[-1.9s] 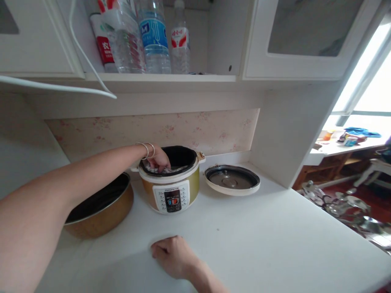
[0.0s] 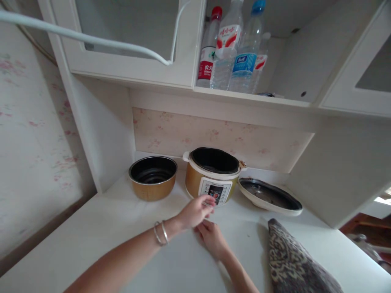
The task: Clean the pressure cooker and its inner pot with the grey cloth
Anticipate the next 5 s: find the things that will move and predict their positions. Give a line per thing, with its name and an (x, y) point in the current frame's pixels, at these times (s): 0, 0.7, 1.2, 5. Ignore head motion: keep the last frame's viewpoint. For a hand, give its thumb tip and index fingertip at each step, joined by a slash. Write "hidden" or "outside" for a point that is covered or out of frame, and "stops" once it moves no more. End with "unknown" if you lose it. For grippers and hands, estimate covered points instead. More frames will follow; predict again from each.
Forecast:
gold inner pot with black lining: (153, 177) (151, 178) (151, 179) (213, 159)
right hand: (197, 220)/(196, 224) (170, 170)/(174, 165) (168, 174)/(171, 167) (277, 191)/(266, 189)

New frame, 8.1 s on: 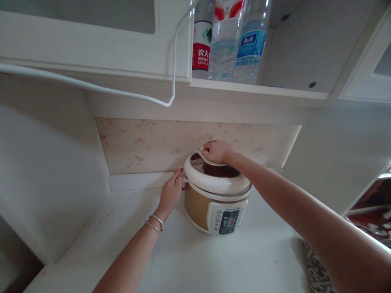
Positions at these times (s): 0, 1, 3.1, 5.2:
grey patterned cloth: (315, 273) (315, 273) (315, 273) (228, 159)
right hand: (203, 151)/(205, 152) (206, 150)/(209, 151) (205, 153)/(211, 153) (221, 144)/(219, 145)

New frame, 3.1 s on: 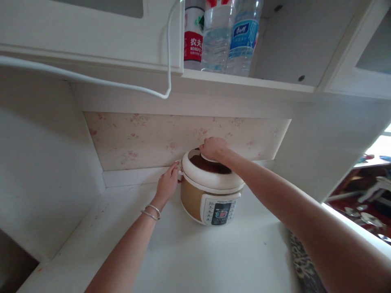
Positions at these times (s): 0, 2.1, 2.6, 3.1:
grey patterned cloth: (302, 266) (221, 152) (229, 155) (244, 165)
right hand: (200, 147)/(205, 147) (215, 138)/(213, 139) (225, 141)/(221, 144) (237, 153)/(233, 149)

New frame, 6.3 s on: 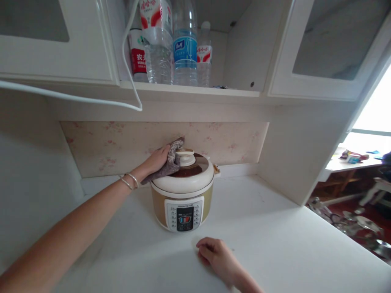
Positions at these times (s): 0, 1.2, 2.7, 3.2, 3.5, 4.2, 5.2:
grey patterned cloth: (169, 162) (214, 174) (169, 159) (196, 164) (198, 160) (180, 169) (168, 159)
left hand: (170, 147)/(173, 148) (222, 165)/(217, 160) (169, 147)/(173, 148) (213, 170)/(211, 162) (211, 154)/(204, 154) (185, 176)/(188, 166) (172, 147)/(175, 147)
right hand: (198, 248)/(196, 254) (204, 253)/(198, 259) (201, 252)/(195, 256) (201, 255)/(193, 258) (202, 254)/(194, 258) (202, 256)/(194, 260) (200, 254)/(193, 257)

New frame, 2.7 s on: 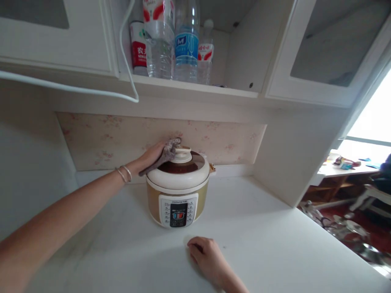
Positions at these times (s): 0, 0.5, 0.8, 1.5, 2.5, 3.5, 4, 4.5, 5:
grey patterned cloth: (165, 155) (192, 160) (194, 157) (175, 163) (165, 154) hidden hidden (167, 156) (174, 182)
left hand: (167, 143)/(170, 144) (209, 167)/(207, 159) (208, 151)/(201, 152) (180, 171)/(184, 162) (169, 142)/(173, 143) unknown

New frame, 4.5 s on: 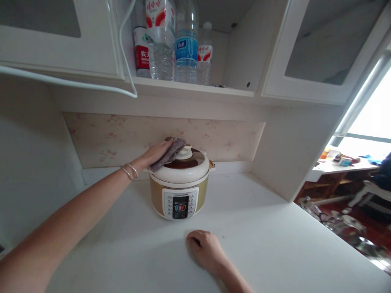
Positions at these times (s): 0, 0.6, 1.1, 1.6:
grey patterned cloth: (169, 152) (177, 175) (244, 234) (269, 251)
left hand: (175, 142)/(174, 146) (189, 192)/(188, 176) (268, 242)/(256, 227) (204, 219)/(208, 218)

